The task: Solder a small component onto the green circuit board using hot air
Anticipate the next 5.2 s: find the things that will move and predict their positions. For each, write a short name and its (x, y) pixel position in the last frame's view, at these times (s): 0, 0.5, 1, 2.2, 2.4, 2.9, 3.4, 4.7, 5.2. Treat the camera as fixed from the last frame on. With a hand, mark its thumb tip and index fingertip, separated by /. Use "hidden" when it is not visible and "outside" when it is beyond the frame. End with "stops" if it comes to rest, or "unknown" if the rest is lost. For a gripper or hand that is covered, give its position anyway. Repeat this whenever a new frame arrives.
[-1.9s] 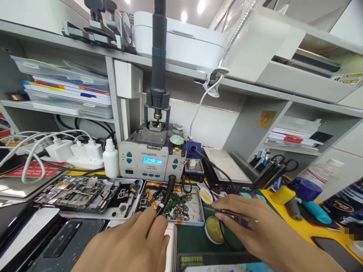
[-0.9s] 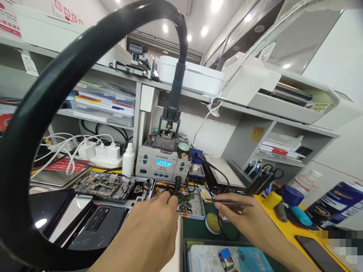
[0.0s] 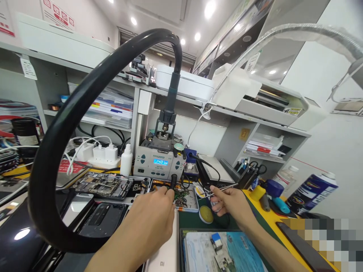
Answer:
metal tweezers: (220, 190) (223, 190) (224, 192) (253, 200) (261, 198) (269, 200) (272, 202) (210, 193) (211, 193)
left hand: (170, 202)/(170, 210) (171, 203)/(170, 210) (171, 203)/(171, 210) (201, 201)/(195, 212) (201, 192)/(193, 203) (200, 192)/(194, 187) (196, 191)/(184, 205) (176, 195)/(177, 195) (176, 196)/(176, 195)
right hand: (208, 185)/(214, 200) (213, 185)/(214, 197) (213, 186)/(216, 200) (248, 194)/(246, 208) (257, 192)/(253, 206) (264, 193)/(258, 209) (270, 201)/(260, 206) (204, 195)/(199, 194) (205, 196)/(201, 194)

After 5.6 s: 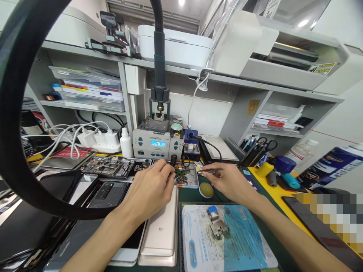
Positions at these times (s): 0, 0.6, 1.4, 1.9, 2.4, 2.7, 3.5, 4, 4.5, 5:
metal tweezers: (212, 171) (242, 172) hidden hidden (270, 181) (262, 190) (263, 197) (266, 198) (268, 196) (274, 195)
small metal block with blue tape: (213, 213) (213, 213) (213, 213) (213, 213) (213, 213) (213, 213) (213, 215) (213, 216) (216, 210) (218, 207)
left hand: (172, 173)/(173, 173) (171, 173)/(173, 176) (174, 174)/(176, 175) (158, 159)/(158, 161) (163, 163)/(161, 163) (173, 173)/(173, 173) (217, 207)/(214, 216) (220, 210)/(214, 218) (223, 209)/(215, 217) (227, 206)/(218, 212)
right hand: (204, 173)/(201, 171) (227, 171)/(227, 177) unknown

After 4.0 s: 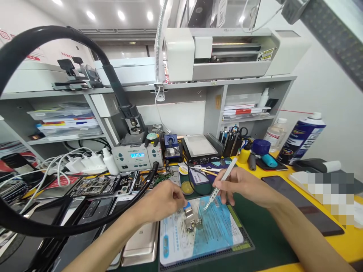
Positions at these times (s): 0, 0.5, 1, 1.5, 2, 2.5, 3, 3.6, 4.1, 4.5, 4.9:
metal tweezers: (221, 183) (222, 181) (225, 179) (225, 179) (220, 186) (215, 188) (214, 188) (217, 173) (233, 143) (197, 153) (189, 159)
small metal block with blue tape: (188, 209) (187, 204) (186, 200) (184, 203) (185, 201) (176, 203) (171, 210) (175, 216) stops
small green circuit board: (193, 223) (193, 223) (193, 223) (193, 223) (193, 223) (193, 223) (193, 221) (190, 189) (197, 156) (176, 167) (167, 171)
left hand: (187, 202)/(184, 211) (187, 201)/(182, 210) (187, 198)/(182, 204) (185, 201)/(180, 206) (186, 200)/(180, 204) (178, 198)/(173, 204) (171, 203)/(168, 211) (160, 192)/(162, 201) (138, 169)/(143, 170) (132, 167)/(135, 168) (130, 167)/(134, 168)
right hand: (213, 185)/(217, 190) (215, 183)/(217, 188) (216, 182)/(218, 187) (216, 183)/(218, 189) (214, 191)/(213, 193) (209, 193)/(210, 199) (209, 189)/(212, 195) (212, 170)/(215, 178) (221, 145)/(223, 147) (190, 151)/(190, 152) (184, 154)/(185, 154)

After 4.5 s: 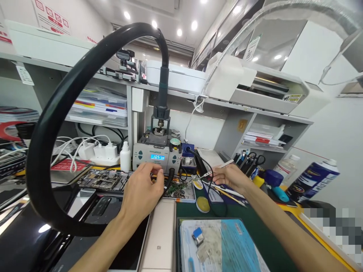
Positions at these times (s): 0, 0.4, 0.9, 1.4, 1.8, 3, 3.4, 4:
metal tweezers: (217, 169) (206, 174) (201, 175) (210, 170) (246, 185) hidden (240, 198) (203, 183)
small green circuit board: (194, 179) (183, 181) (180, 183) stops
left hand: (161, 170)/(162, 172) (160, 170)/(160, 171) (160, 171)/(161, 172) (161, 171)/(161, 172) (163, 171)/(163, 172) (163, 167)/(162, 172) (144, 155)/(145, 171) (132, 151)/(136, 169)
right hand: (210, 166)/(208, 167) (202, 167)/(201, 167) (198, 169)/(197, 169) (204, 168)/(203, 170) (241, 181)/(242, 190) unknown

